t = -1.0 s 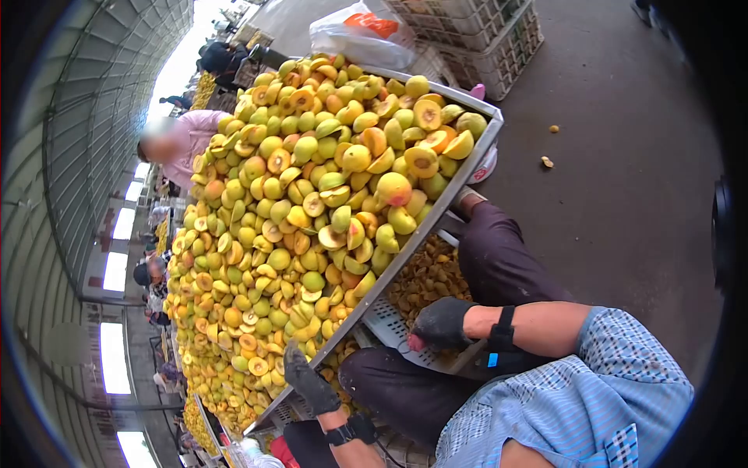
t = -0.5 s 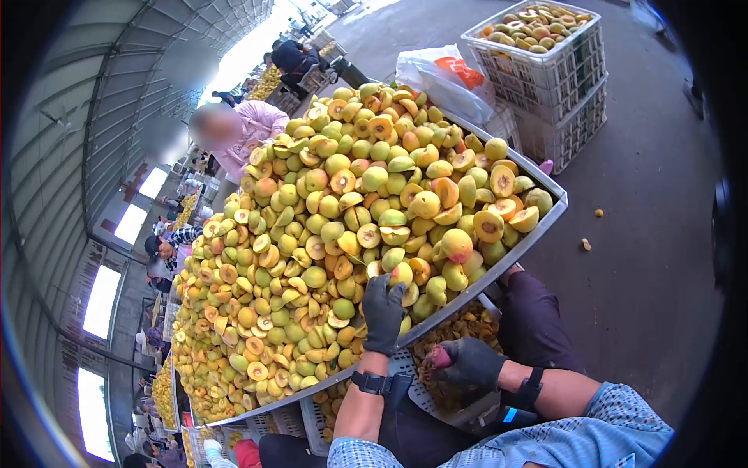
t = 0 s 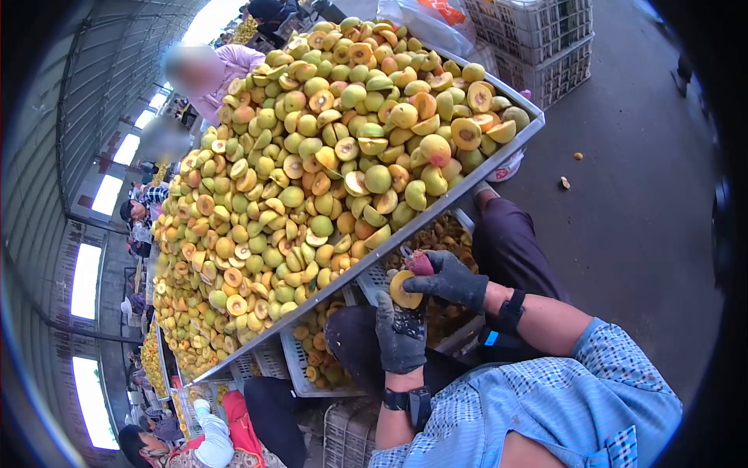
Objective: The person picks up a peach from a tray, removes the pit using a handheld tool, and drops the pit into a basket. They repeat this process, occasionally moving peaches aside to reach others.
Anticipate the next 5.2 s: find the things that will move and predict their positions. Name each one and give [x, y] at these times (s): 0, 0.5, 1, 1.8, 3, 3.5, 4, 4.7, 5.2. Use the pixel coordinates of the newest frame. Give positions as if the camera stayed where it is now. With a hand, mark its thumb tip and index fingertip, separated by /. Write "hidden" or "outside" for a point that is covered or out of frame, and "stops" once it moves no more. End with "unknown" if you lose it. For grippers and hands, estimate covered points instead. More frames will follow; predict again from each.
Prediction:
pitting tool with reddish handle: [418, 264] [414, 290] [406, 285] [412, 319] [420, 267] [409, 275] [417, 280] [423, 278] [417, 304]
yellow peach half: [404, 289] [389, 292] [390, 279] [406, 296] hidden hidden hidden hidden hidden
yellow peach half: hidden hidden hidden hidden [341, 238] [390, 265] [406, 258] [423, 255] [313, 329]
left hand: [387, 294]/[395, 276] [374, 290]/[372, 276] [361, 271]/[378, 261] [377, 272]/[400, 287] [326, 240]/[337, 226] [398, 264]/[379, 251] [391, 249]/[401, 246] [399, 236]/[415, 238] [272, 319]/[282, 310]
right hand: [410, 280]/[408, 270] [413, 301]/[411, 299] [405, 291]/[409, 289] [413, 342]/[390, 329] [418, 286]/[414, 278] [407, 286]/[402, 282] [407, 295]/[406, 297] [423, 299]/[403, 292] [429, 311]/[429, 305]

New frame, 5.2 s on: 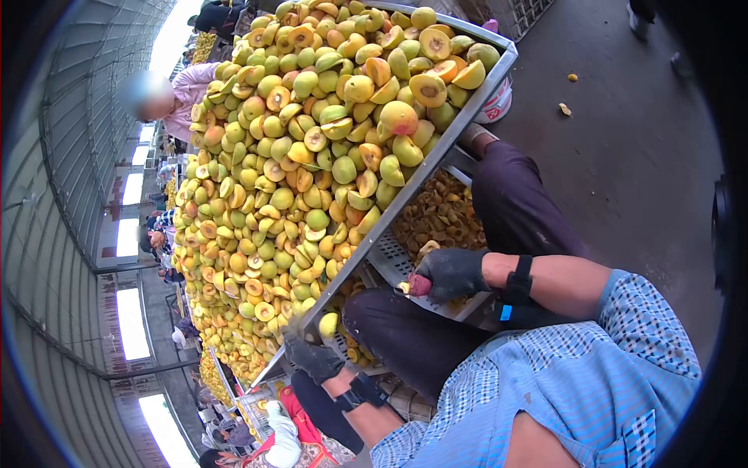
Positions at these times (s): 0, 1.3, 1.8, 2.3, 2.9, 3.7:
pitting tool with reddish handle: [417, 285] [405, 272] [409, 270] [404, 261] [414, 270] [418, 293]
yellow-green peach half: hidden [377, 270] [384, 266] [380, 262] [396, 257] hidden
left hand: [288, 325]/[296, 313] [370, 275]/[365, 259] [371, 262]/[373, 250] [355, 262]/[373, 248] [371, 242]/[391, 244] [287, 294]/[291, 293]
right hand: [430, 291]/[430, 284] [418, 281]/[408, 274] [423, 281]/[415, 273] [400, 273]/[400, 271] [419, 296]/[414, 293] [424, 301]/[414, 296]

